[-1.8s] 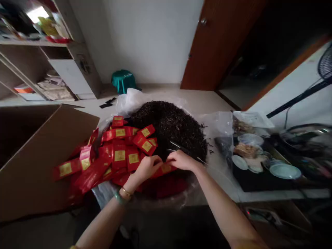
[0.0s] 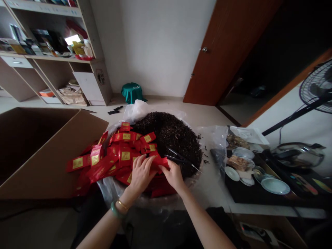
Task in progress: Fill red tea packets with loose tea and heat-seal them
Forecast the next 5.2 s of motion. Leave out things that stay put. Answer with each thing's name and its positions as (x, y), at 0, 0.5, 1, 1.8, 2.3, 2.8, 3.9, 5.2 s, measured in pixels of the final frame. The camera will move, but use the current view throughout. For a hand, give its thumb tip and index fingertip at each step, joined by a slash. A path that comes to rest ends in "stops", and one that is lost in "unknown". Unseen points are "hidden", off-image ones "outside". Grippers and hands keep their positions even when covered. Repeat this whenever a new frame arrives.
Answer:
red tea packet: (160, 165) (160, 168) (160, 170) (157, 165) (156, 164) (151, 157) stops
left hand: (155, 169)/(155, 160) (159, 174)/(160, 162) (163, 175)/(160, 162) (157, 170)/(158, 157) (157, 166)/(156, 158) (154, 160)/(150, 152) (155, 160)/(151, 152) (156, 162)/(151, 151)
right hand: (160, 164)/(158, 164) (157, 169)/(156, 166) (157, 165)/(156, 168) (157, 158)/(153, 162) (160, 154)/(158, 163) (156, 168)/(159, 159) (160, 162)/(159, 147) (161, 151)/(157, 148)

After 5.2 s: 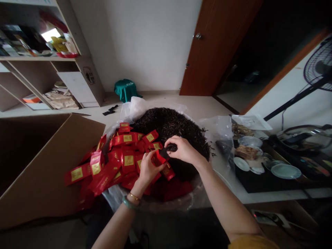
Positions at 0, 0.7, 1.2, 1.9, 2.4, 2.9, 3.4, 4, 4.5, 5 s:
handful of loose tea: (172, 147) (161, 146) hidden hidden hidden hidden hidden hidden hidden hidden
left hand: (164, 163)/(157, 152) (164, 161)/(157, 151) (162, 160)/(156, 151) (160, 157)/(154, 148) (160, 157)/(154, 148) (158, 160)/(155, 146) (162, 161)/(158, 148) (161, 160)/(158, 153) (166, 162)/(161, 154) (165, 159)/(163, 156)
right hand: (168, 152)/(164, 148) (166, 144)/(158, 141) (165, 146)/(160, 139) (166, 147)/(164, 144) (165, 145)/(160, 140) (160, 159)/(159, 158) (163, 153)/(163, 156) (173, 145)/(170, 145) (163, 158)/(166, 160) (166, 150)/(172, 157)

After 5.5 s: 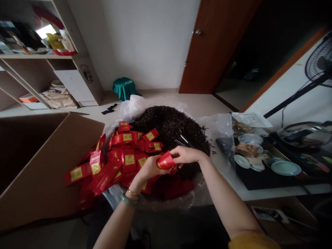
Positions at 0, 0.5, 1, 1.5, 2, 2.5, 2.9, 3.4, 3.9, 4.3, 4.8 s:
red tea packet: (165, 161) (165, 158) (162, 158) (159, 154) (161, 158) (161, 166) (162, 167) (161, 165) (161, 164) (160, 166) (161, 167)
black handheld heat sealer: (192, 146) (192, 146) (192, 146) (192, 146) (192, 146) (192, 146) (192, 146) (190, 146) (178, 153) (173, 154) (173, 153)
left hand: (170, 172)/(165, 161) (167, 164)/(162, 151) (165, 160)/(162, 150) (163, 158)/(157, 145) (166, 159)/(159, 146) (162, 154)/(158, 156) (169, 160)/(167, 157) (168, 159)/(166, 158) (168, 159)/(166, 157) (168, 160)/(166, 159) (169, 162)/(167, 159)
right hand: (170, 163)/(164, 161) (168, 158)/(164, 157) (166, 154)/(164, 152) (173, 144)/(171, 142) (164, 156)/(163, 154) (161, 155)/(162, 155) (162, 153)/(163, 154) (183, 147)/(186, 137) (172, 155)/(168, 148) (168, 158)/(164, 151) (169, 156)/(166, 152)

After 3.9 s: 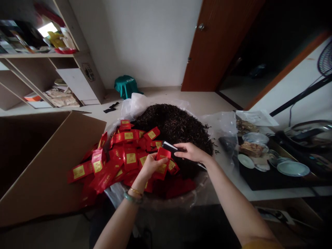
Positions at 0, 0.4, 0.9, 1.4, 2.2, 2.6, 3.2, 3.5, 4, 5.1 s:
red tea packet: (162, 163) (162, 165) (163, 166) (163, 168) (163, 167) (162, 166) (163, 166) (165, 166) (150, 153) (141, 149)
red tea packet: (173, 167) (173, 167) (173, 167) (173, 167) (173, 167) (173, 167) (173, 167) (173, 167) (171, 165) (167, 161)
black handheld heat sealer: (181, 153) (175, 153) (175, 152) (176, 153) (175, 153) (175, 153) (190, 153) stops
left hand: (170, 158)/(168, 156) (170, 160)/(168, 158) (171, 161)/(169, 158) (172, 163)/(170, 160) (171, 161)/(169, 159) (170, 158)/(168, 156) (164, 151)/(164, 156) (161, 150)/(162, 156) (148, 144)/(153, 147) (143, 151)/(141, 143)
right hand: (174, 154)/(169, 147) (170, 158)/(166, 150) (171, 155)/(168, 151) (171, 158)/(168, 152) (171, 157)/(168, 152) (172, 156)/(169, 149) (165, 150)/(164, 151) (163, 150)/(163, 153) (173, 178)/(170, 172) (164, 177)/(164, 178)

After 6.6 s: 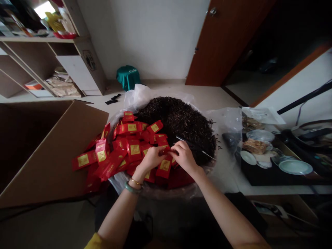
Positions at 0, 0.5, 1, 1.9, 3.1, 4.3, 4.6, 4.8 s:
red tea packet: (165, 163) (168, 159) (170, 155) (173, 154) (171, 154) (165, 146) (166, 148) (166, 150)
left hand: (165, 155)/(166, 155) (167, 156)/(169, 141) (169, 154)/(170, 143) (168, 156)/(171, 145) (166, 156)/(169, 144) (165, 151)/(162, 142) (165, 154)/(164, 143) (166, 156)/(165, 144)
right hand: (170, 150)/(169, 151) (172, 148)/(171, 148) (170, 150)/(169, 148) (169, 149)/(169, 149) (173, 144)/(165, 148) (186, 155)/(178, 149) (179, 159)/(170, 145) (176, 159)/(171, 148)

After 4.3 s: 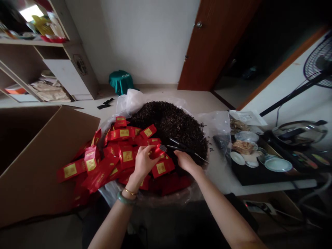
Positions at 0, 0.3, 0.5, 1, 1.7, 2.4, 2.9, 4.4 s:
handful of loose tea: hidden hidden hidden hidden (177, 140) (162, 142) (161, 145) hidden
left hand: (158, 156)/(155, 147) (159, 160)/(157, 148) (160, 161)/(158, 149) (162, 158)/(162, 143) (157, 152)/(161, 147) (152, 149)/(157, 151) (150, 148)/(154, 150) (160, 157)/(156, 143)
right hand: (180, 159)/(172, 153) (173, 163)/(164, 149) (170, 164)/(165, 152) (170, 161)/(164, 155) (173, 141)/(172, 136) (159, 147)/(156, 139) (159, 147)/(155, 144) (159, 153)/(158, 154)

